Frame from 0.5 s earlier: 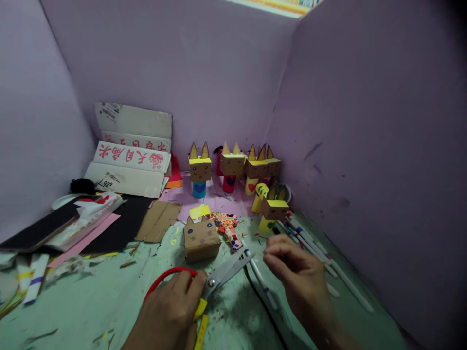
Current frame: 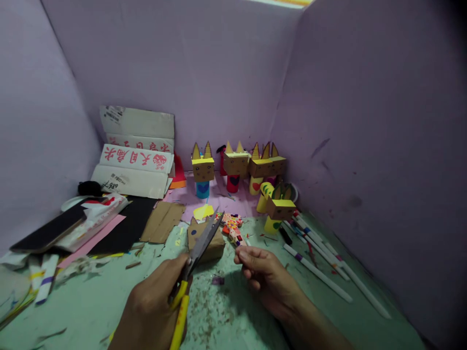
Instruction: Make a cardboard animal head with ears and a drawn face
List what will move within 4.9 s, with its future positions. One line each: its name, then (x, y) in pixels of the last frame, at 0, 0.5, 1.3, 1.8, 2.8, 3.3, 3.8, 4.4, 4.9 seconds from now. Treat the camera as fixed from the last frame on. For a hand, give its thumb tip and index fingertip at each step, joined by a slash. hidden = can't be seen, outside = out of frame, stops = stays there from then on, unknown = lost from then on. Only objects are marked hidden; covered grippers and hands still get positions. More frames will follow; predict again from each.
right hand: (238, 253)/(236, 254) (239, 255)/(235, 252) (235, 262)/(227, 261) (251, 262)/(255, 266) (267, 262)/(261, 260) (270, 263)/(265, 264) (223, 275)/(234, 269) (204, 292)/(216, 274) (197, 304)/(206, 283)

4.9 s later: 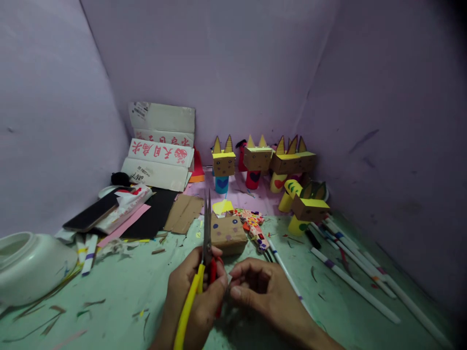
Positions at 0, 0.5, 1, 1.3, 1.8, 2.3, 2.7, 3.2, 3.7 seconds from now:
scissors with red and yellow handles: (205, 256) (208, 257) (218, 265) (227, 277) (230, 280) stops
left hand: (231, 270)/(221, 257) (236, 271)/(224, 258) (223, 273)/(226, 255) (222, 293)/(232, 267) (208, 301)/(235, 268) (216, 301)/(235, 271) stops
right hand: (223, 298)/(230, 278) (229, 279)/(233, 283) (259, 262)/(260, 266) (257, 274)/(258, 273) (262, 278)/(260, 274) (260, 281)/(258, 276) (259, 282)/(258, 276) (259, 282)/(259, 274) (256, 279)/(258, 275)

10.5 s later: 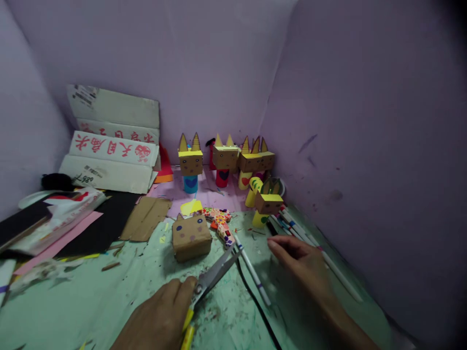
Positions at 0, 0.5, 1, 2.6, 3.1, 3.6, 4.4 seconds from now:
scissors with red and yellow handles: hidden (202, 293) (202, 292) hidden (183, 266) (173, 261) (170, 260)
right hand: (268, 243)/(266, 244) (236, 280)/(221, 271) (239, 273)/(233, 285) (234, 245)/(220, 248) (242, 238)/(228, 240) (244, 239)/(241, 237) (265, 236)/(251, 233)

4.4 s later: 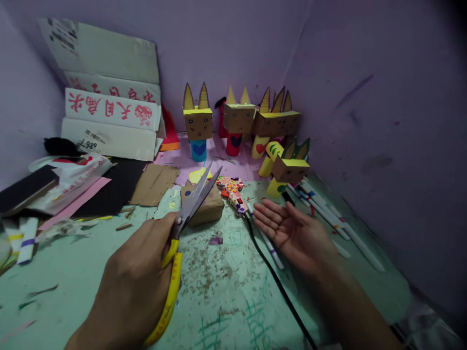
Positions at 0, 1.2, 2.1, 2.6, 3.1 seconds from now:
scissors with red and yellow handles: (178, 224) hidden hidden (209, 253) (159, 227)
right hand: (280, 205)/(266, 201) (299, 219)/(287, 207) (295, 230)/(285, 210) (291, 234)/(277, 222) (294, 234)/(285, 226)

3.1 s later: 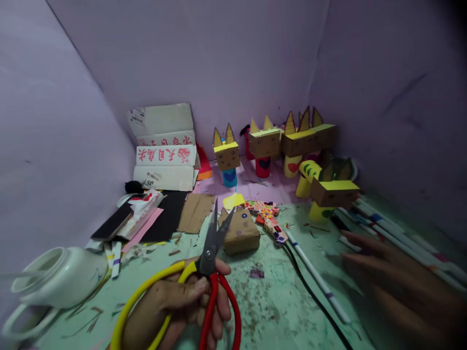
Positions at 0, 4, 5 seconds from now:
scissors with red and yellow handles: (207, 259) (180, 231) (185, 228)
left hand: (211, 279)/(229, 268) (195, 245)/(196, 227) (198, 245)/(199, 231)

